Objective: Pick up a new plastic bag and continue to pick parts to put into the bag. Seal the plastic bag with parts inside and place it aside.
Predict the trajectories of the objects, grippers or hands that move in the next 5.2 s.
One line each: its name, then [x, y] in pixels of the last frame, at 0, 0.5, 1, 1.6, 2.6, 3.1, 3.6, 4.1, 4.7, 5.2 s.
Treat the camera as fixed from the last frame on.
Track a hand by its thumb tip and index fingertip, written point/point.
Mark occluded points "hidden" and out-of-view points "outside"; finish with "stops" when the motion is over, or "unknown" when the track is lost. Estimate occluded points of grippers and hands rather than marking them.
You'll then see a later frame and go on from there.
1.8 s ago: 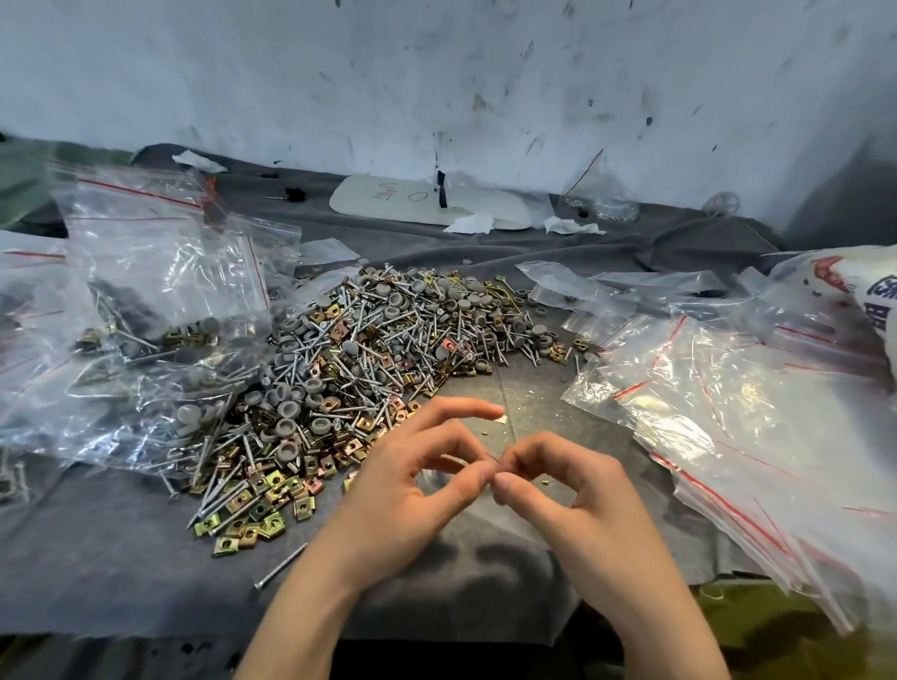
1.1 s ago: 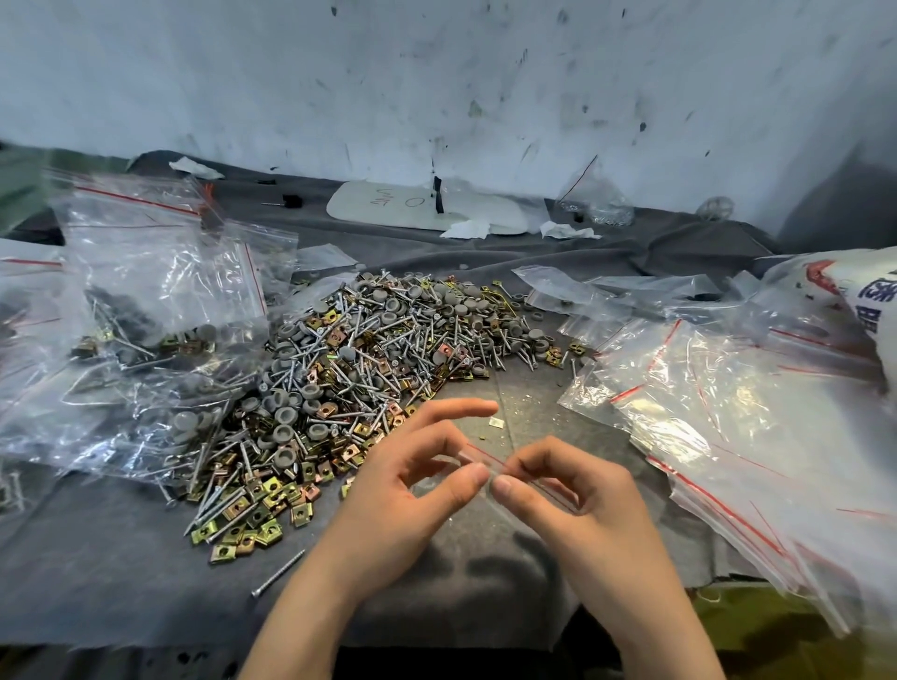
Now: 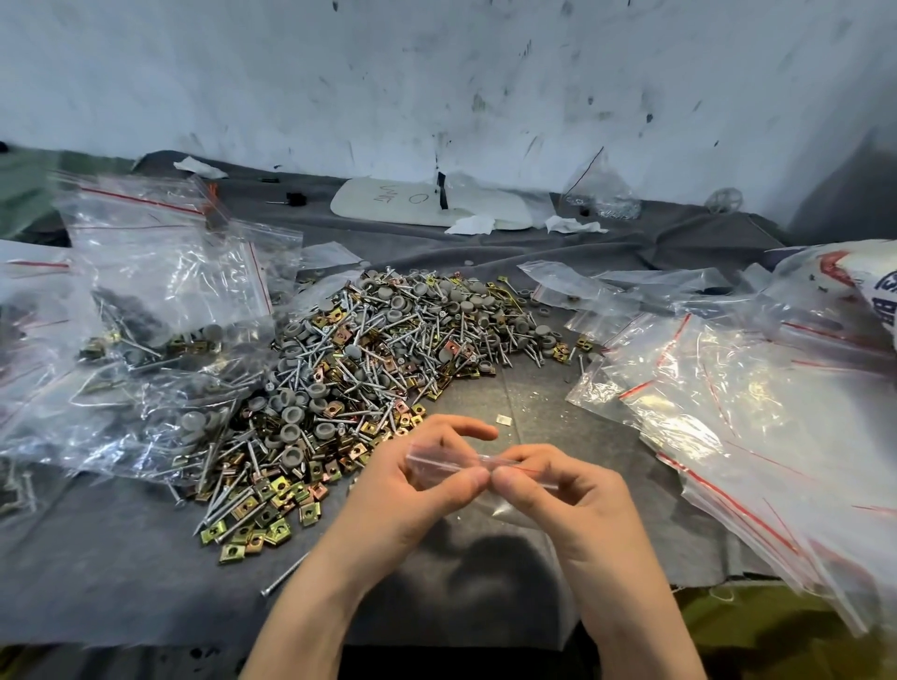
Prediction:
clear zip bag filled with hardware parts: [479, 489] [470, 480] [485, 479] [487, 473] [184, 174] [129, 246] stops
clear zip bag with red seal line: [642, 373] [642, 373] [642, 373] [642, 373] [642, 373] [642, 373] [642, 373] [637, 375] [635, 376] [596, 415]
left hand: [491, 476]/[485, 481] [480, 455]/[473, 466] [486, 455]/[479, 467] [449, 443]/[471, 455] [174, 145]/[188, 139] [526, 418]/[536, 325] [500, 427]/[520, 393] [505, 429]/[525, 392] [503, 426]/[524, 390] [512, 429]/[529, 388]
right hand: [497, 486]/[491, 497] [531, 436]/[492, 434] [515, 453]/[493, 453] [522, 461]/[506, 454] [568, 452]/[553, 430] [573, 403]/[564, 391] [630, 392]/[632, 367] [599, 418]/[609, 413] [626, 423]/[632, 416] [576, 419]/[579, 416]

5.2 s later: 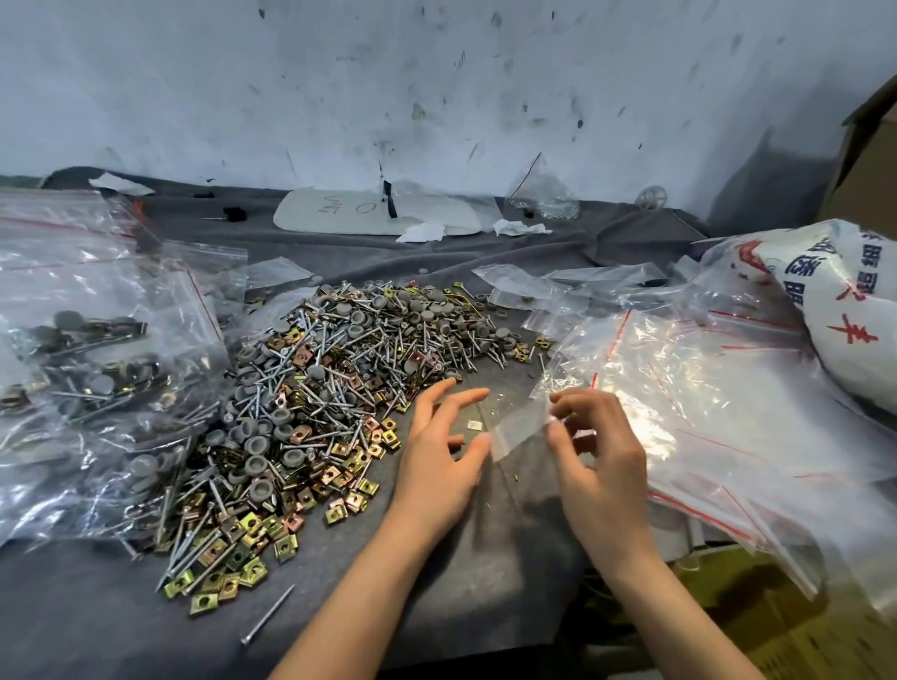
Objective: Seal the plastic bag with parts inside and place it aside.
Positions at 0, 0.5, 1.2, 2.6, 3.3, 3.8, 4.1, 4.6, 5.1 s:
clear zip bag with red seal line: [568, 414] [513, 458] [506, 523] [506, 523] [506, 521] [505, 534] [471, 546] [479, 504] [475, 489]
left hand: [484, 433]/[498, 392] [474, 393]/[479, 395] [503, 443]/[504, 446] [446, 464]/[455, 465] [440, 451]/[445, 457] [448, 456]/[447, 463] [428, 447]/[438, 452] [406, 430]/[423, 430] [408, 429]/[419, 427]
right hand: [545, 417]/[549, 415] [533, 407]/[539, 410] [497, 421]/[499, 434] [433, 332]/[437, 332] [443, 340]/[432, 337] [467, 419]/[454, 431] [469, 428]/[466, 434] [460, 378]/[444, 369] [453, 348]/[444, 337]

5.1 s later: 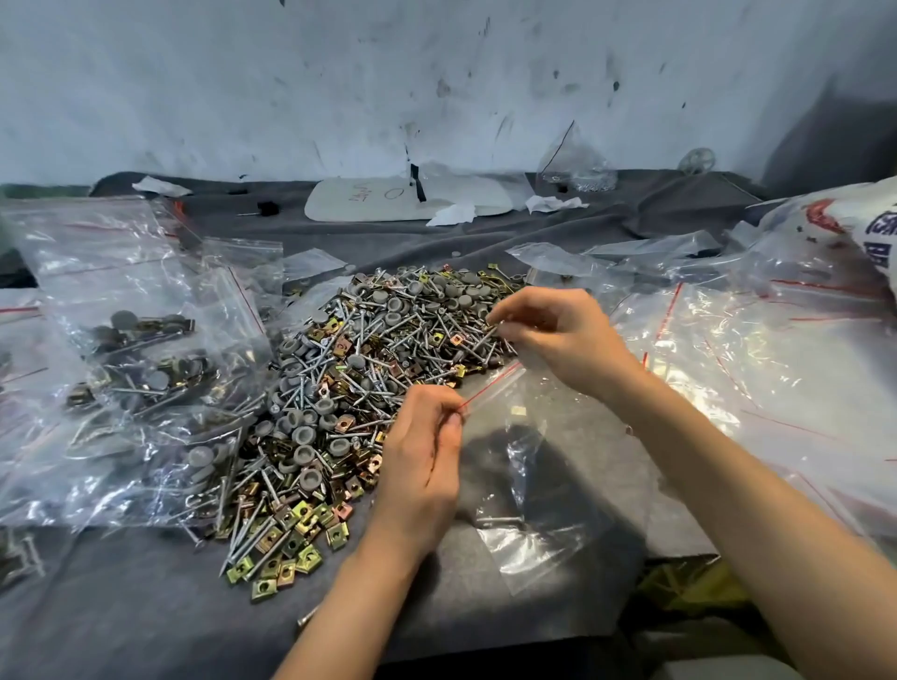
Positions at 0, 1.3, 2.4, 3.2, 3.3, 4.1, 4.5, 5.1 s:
clear zip bag with red seal line: [526, 477] [515, 472] [528, 485] [536, 517] [536, 516] [528, 486] [529, 487] [513, 486]
left hand: [453, 417]/[465, 414] [443, 411]/[458, 413] [456, 421]/[467, 423] [460, 434]/[472, 437] [458, 434]/[468, 436] [464, 421]/[476, 422] [463, 421]/[477, 415] [451, 418]/[465, 414]
right hand: [496, 332]/[485, 321] [485, 368]/[472, 361] [473, 351]/[461, 352] [391, 391]/[403, 386] [388, 389]/[402, 385] [495, 374]/[491, 372] [474, 371]/[455, 354] [455, 383]/[466, 383]

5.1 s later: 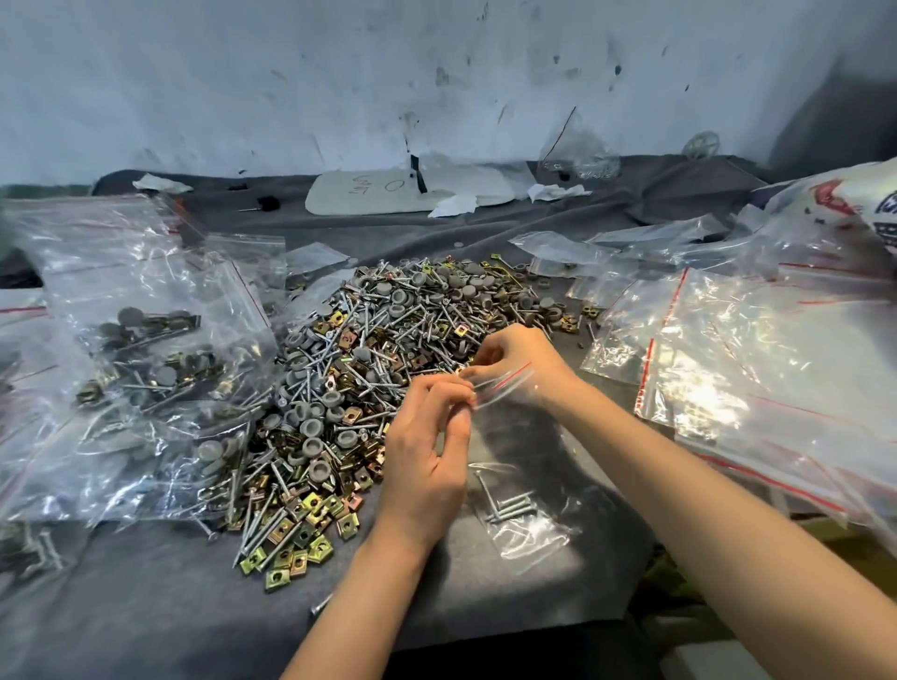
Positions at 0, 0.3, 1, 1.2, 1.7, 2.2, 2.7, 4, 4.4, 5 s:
clear zip bag with red seal line: [521, 474] [514, 476] [527, 476] [527, 476] [520, 477] [520, 466] [519, 468] [502, 440] [500, 442] [507, 447]
long silver screw: hidden hidden [493, 325] [482, 350] hidden hidden hidden hidden hidden hidden
square brass nut: hidden hidden hidden hidden hidden hidden hidden [503, 355] [479, 393] [490, 375]
left hand: [459, 407]/[472, 404] [452, 406]/[467, 400] [456, 405]/[476, 400] [454, 405]/[471, 401] [451, 403]/[470, 398] [451, 402]/[468, 398] [452, 402]/[468, 400] [453, 401]/[460, 370] [471, 403]/[467, 377] [468, 404]/[457, 356]
right hand: [461, 373]/[472, 373] [460, 376]/[466, 363] [495, 329]/[490, 321] [480, 346]/[477, 340] [461, 367]/[462, 362] [504, 334]/[501, 333] [486, 356]/[484, 351] [509, 359]/[499, 346] [486, 399]/[475, 386] [489, 378]/[491, 383]

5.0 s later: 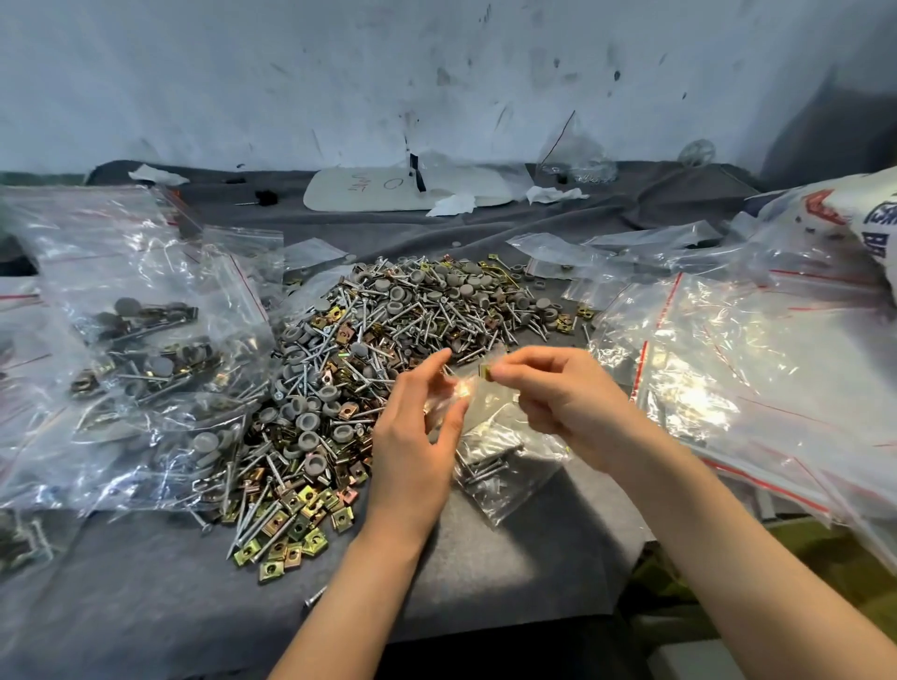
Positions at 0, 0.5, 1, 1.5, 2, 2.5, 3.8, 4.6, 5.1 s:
clear zip bag with red seal line: [502, 443] [505, 444] [507, 433] [512, 436] [498, 429] [489, 424] [490, 424] [479, 429] [486, 426]
square brass nut: [486, 372] [480, 377] [479, 420] [481, 442] hidden hidden hidden hidden hidden
left hand: [464, 401]/[454, 353] [464, 403]/[468, 384] [467, 398]/[471, 385] [458, 394]/[466, 379] [454, 403]/[462, 386] [446, 400]/[454, 380] [443, 399]/[452, 379] stops
right hand: [486, 375]/[487, 380] [473, 368]/[472, 364] [521, 316]/[474, 335] [480, 337]/[402, 323] [490, 327]/[472, 321] [494, 350]/[480, 343] [481, 314]/[489, 310] [452, 394]/[471, 376] [485, 375]/[494, 368]

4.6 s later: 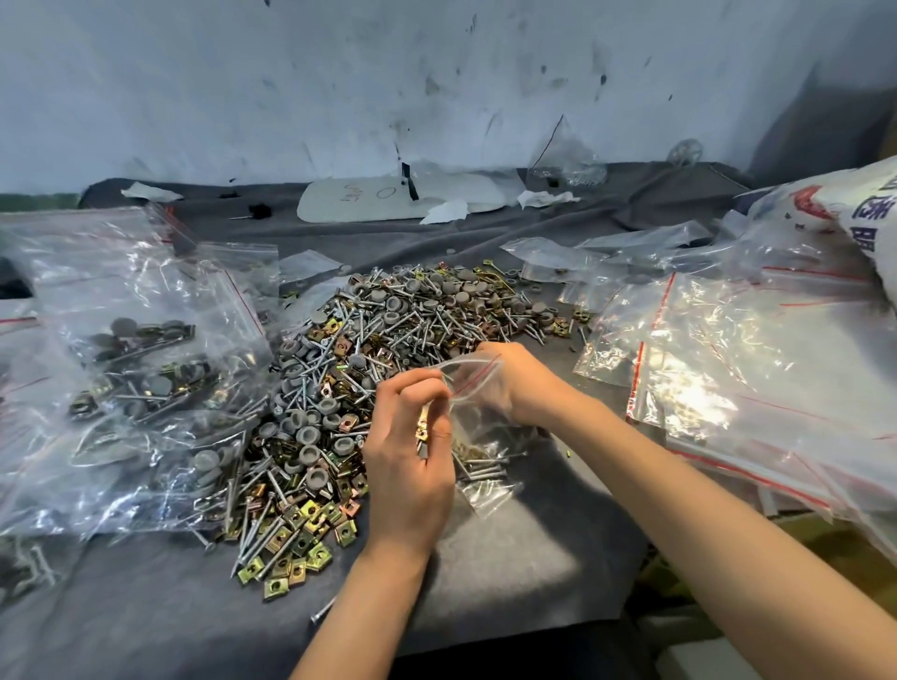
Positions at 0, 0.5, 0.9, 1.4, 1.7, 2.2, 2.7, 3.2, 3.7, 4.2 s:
right hand: [451, 402]/[470, 383] [484, 382]/[493, 375] [484, 372]/[488, 373] [468, 293]/[470, 292] [476, 367]/[477, 367] [487, 369]/[479, 368] [467, 297]/[475, 300] [504, 354]/[509, 354] [437, 345]/[434, 334] [484, 376]/[484, 370]

